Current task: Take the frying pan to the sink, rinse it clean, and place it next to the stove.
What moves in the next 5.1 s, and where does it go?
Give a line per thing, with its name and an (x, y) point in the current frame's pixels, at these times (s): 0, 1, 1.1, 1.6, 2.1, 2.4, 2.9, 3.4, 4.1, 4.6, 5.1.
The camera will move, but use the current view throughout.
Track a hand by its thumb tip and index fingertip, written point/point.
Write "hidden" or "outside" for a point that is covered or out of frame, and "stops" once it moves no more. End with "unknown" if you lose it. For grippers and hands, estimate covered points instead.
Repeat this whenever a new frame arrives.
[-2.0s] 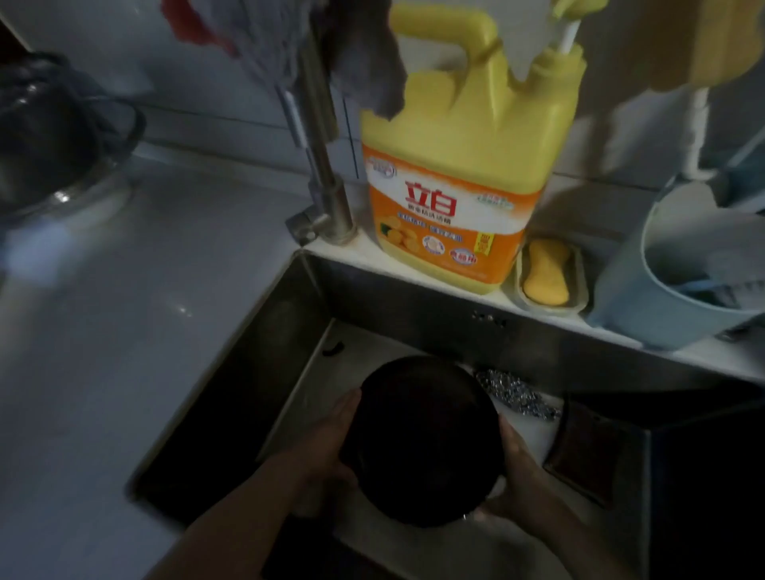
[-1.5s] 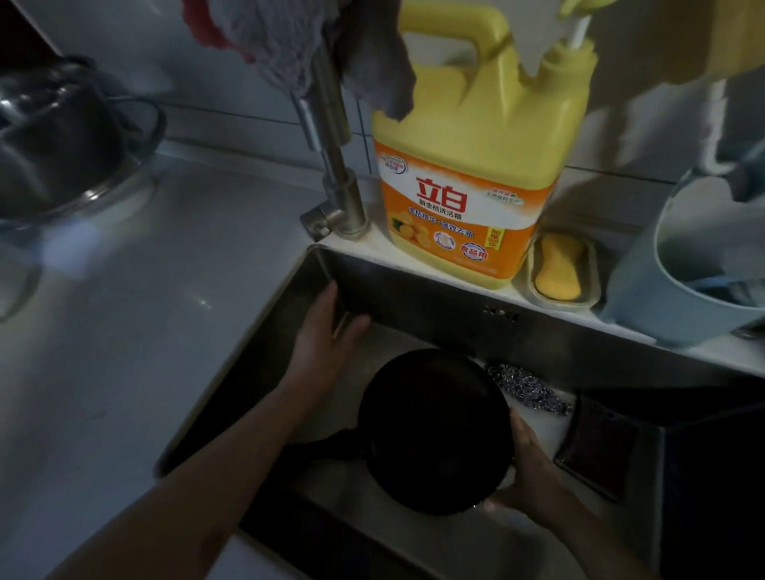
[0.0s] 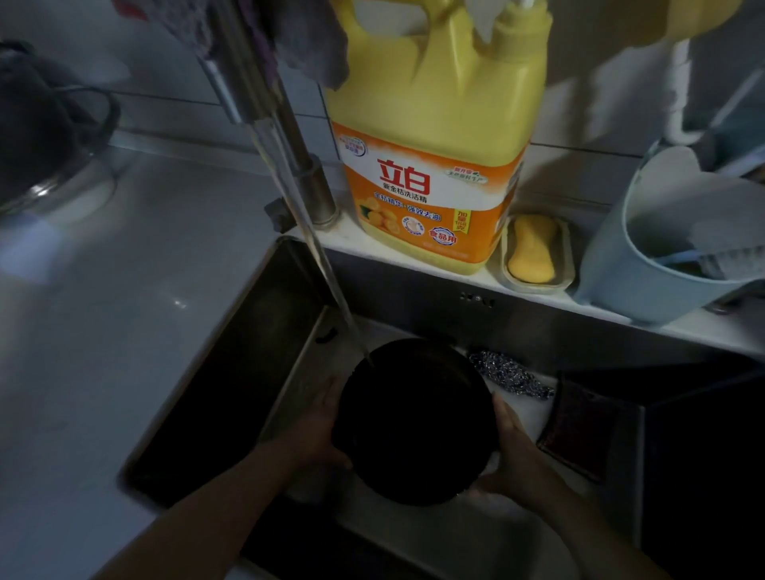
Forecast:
black frying pan: (416, 421) (420, 423) (420, 425) (434, 431) (403, 392) (442, 391) (403, 403) (508, 344) (488, 349) (396, 427) (385, 396)
left hand: (352, 463)/(334, 374) (349, 460)/(356, 363) (345, 452)/(361, 357) (337, 472)/(374, 353) (298, 458)/(297, 294) (352, 478)/(333, 312) (291, 467)/(301, 299) (377, 412)/(300, 300) (375, 447)/(278, 310) (281, 490)/(307, 334) (261, 459)/(274, 260)
right hand: (463, 487)/(498, 391) (471, 505)/(490, 395) (471, 515)/(491, 400) (504, 544)/(525, 400) (459, 536)/(533, 354) (545, 547)/(580, 292) (464, 553)/(526, 367) (575, 434)/outside (579, 462)/(722, 302) (504, 536)/(492, 352) (439, 542)/(523, 368)

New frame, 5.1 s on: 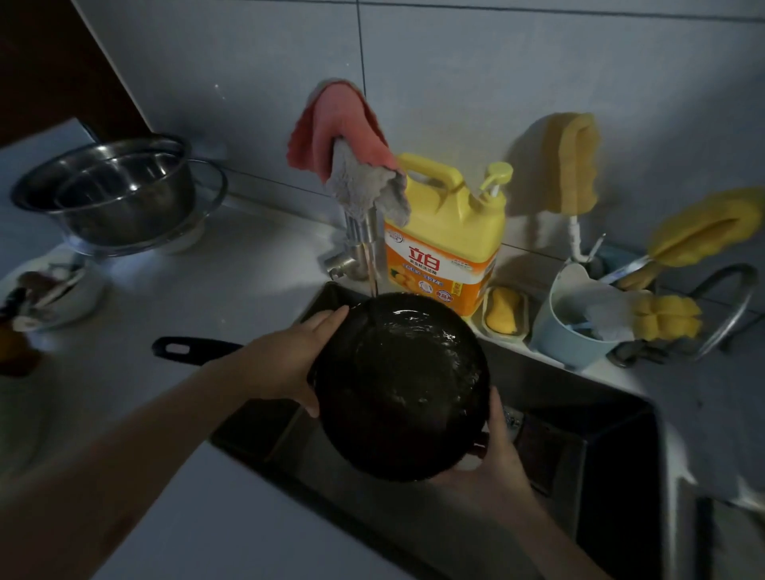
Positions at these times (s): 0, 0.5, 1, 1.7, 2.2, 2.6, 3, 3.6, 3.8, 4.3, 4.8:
black frying pan: (402, 387) (449, 396) (382, 397) (482, 346) (517, 271) (506, 303) (457, 384) (373, 398) (399, 367) (424, 405) (398, 374)
left hand: (328, 414)/(348, 300) (363, 436)/(383, 347) (312, 422)/(352, 317) (405, 392)/(366, 304) (401, 326)/(349, 247) (406, 358)/(351, 267) (392, 431)/(383, 321) (301, 413)/(343, 311) (325, 398)/(345, 286) (346, 428)/(360, 330) (330, 407)/(343, 296)
right hand: (426, 482)/(487, 383) (511, 464)/(502, 347) (414, 496)/(457, 388) (537, 418)/(623, 345) (586, 344)/(712, 266) (573, 376)/(692, 302) (513, 465)/(546, 340) (409, 490)/(442, 382) (422, 462)/(483, 368) (488, 461)/(483, 360) (433, 457)/(481, 357)

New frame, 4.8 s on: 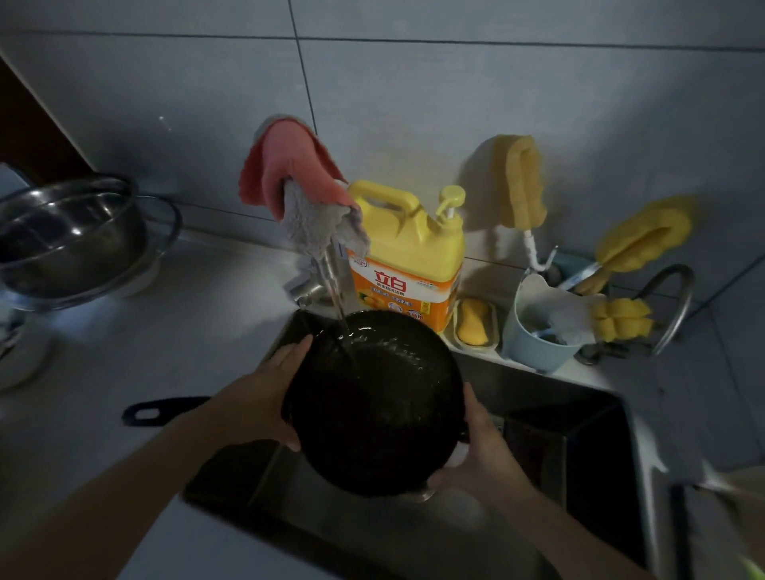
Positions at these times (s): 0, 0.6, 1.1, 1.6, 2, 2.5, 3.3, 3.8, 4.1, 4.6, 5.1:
black frying pan: (375, 403) (438, 367) (406, 382) (332, 368) (353, 358) (391, 359) (366, 356) (445, 358) (405, 366) (317, 376) (413, 362)
left hand: (308, 447)/(312, 329) (364, 420)/(316, 343) (341, 445)/(288, 369) (297, 441)/(235, 365) (310, 423)/(252, 351) (337, 425)/(284, 352) (321, 422)/(274, 354) (376, 411)/(332, 337) (351, 428)/(298, 351) (278, 435)/(208, 368) (352, 419)/(303, 344)
right hand: (419, 484)/(456, 374) (506, 427)/(569, 341) (480, 436)/(517, 347) (410, 411)/(424, 321) (429, 406)/(444, 316) (460, 416)/(482, 324) (436, 404)/(459, 316) (501, 398)/(546, 330) (468, 427)/(492, 330) (403, 415)/(409, 329) (473, 429)/(498, 329)

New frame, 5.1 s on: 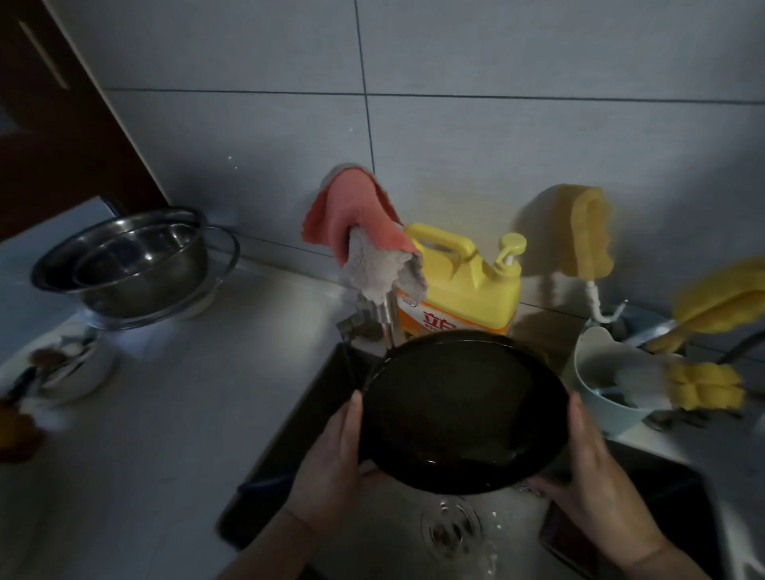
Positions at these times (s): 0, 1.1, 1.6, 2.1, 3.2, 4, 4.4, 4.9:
black frying pan: (464, 413) (432, 415) (423, 483) (402, 466) (416, 465) (442, 511) (477, 504) (474, 446)
left hand: (396, 469)/(351, 385) (368, 486)/(329, 391) (352, 524)/(351, 395) (324, 482)/(363, 362) (341, 508)/(353, 378) (369, 548)/(387, 415) (411, 546)/(424, 433) (394, 493)/(359, 399)
right hand: (527, 494)/(559, 386) (491, 480)/(532, 377) (504, 562)/(490, 421) outside/(462, 464) (455, 572)/(505, 448) outside/(526, 472) outside/(572, 449) (558, 519)/(608, 432)

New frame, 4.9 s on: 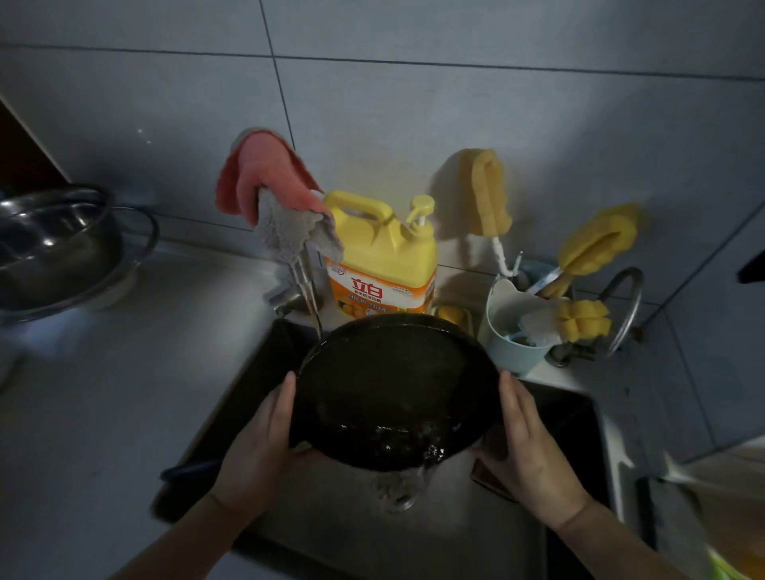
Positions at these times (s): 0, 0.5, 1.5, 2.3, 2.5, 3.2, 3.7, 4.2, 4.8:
black frying pan: (397, 392) (415, 352) (456, 418) (427, 495) stops
left hand: (327, 445)/(285, 361) (325, 394)/(275, 346) (381, 474)/(360, 377) (375, 531)/(382, 440) (381, 530)/(388, 443) (365, 512)/(368, 447) (303, 305)/(298, 304) (348, 393)/(320, 355) (364, 537)/(370, 446)
right hand: (473, 447)/(505, 364) (515, 400)/(581, 338) (525, 484)/(559, 401) (479, 543)/(500, 469) (477, 544)/(500, 475) (471, 554)/(493, 470) (472, 559)/(497, 470) (473, 558)/(494, 471) (471, 569)/(494, 474)

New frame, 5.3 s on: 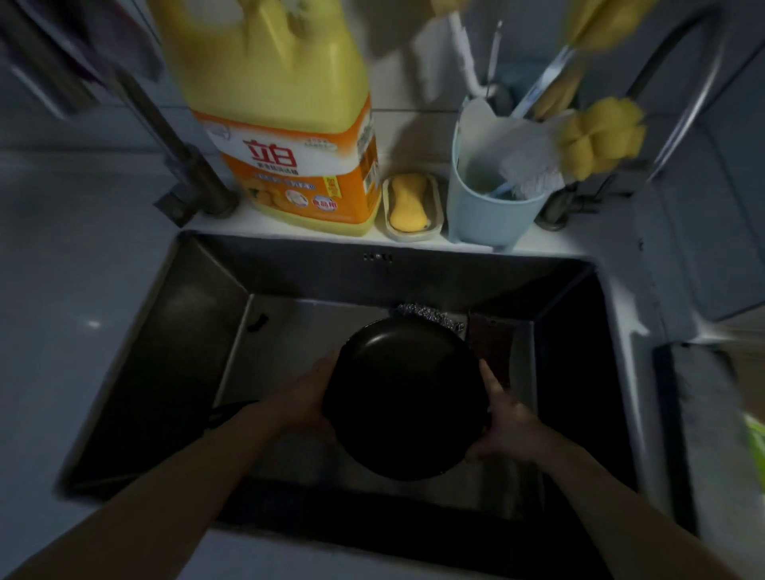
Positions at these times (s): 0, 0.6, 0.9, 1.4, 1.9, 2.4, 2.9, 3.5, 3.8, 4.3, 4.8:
black frying pan: (406, 397) (427, 403) (443, 422) outside outside outside hidden hidden hidden hidden hidden
left hand: (348, 441)/(350, 346) (322, 456)/(343, 305) (300, 491)/(321, 280) outside/(358, 291) outside/(352, 299) outside/(376, 320) unknown
right hand: (463, 458)/(485, 358) (518, 506)/(545, 345) outside/(604, 346) outside unknown

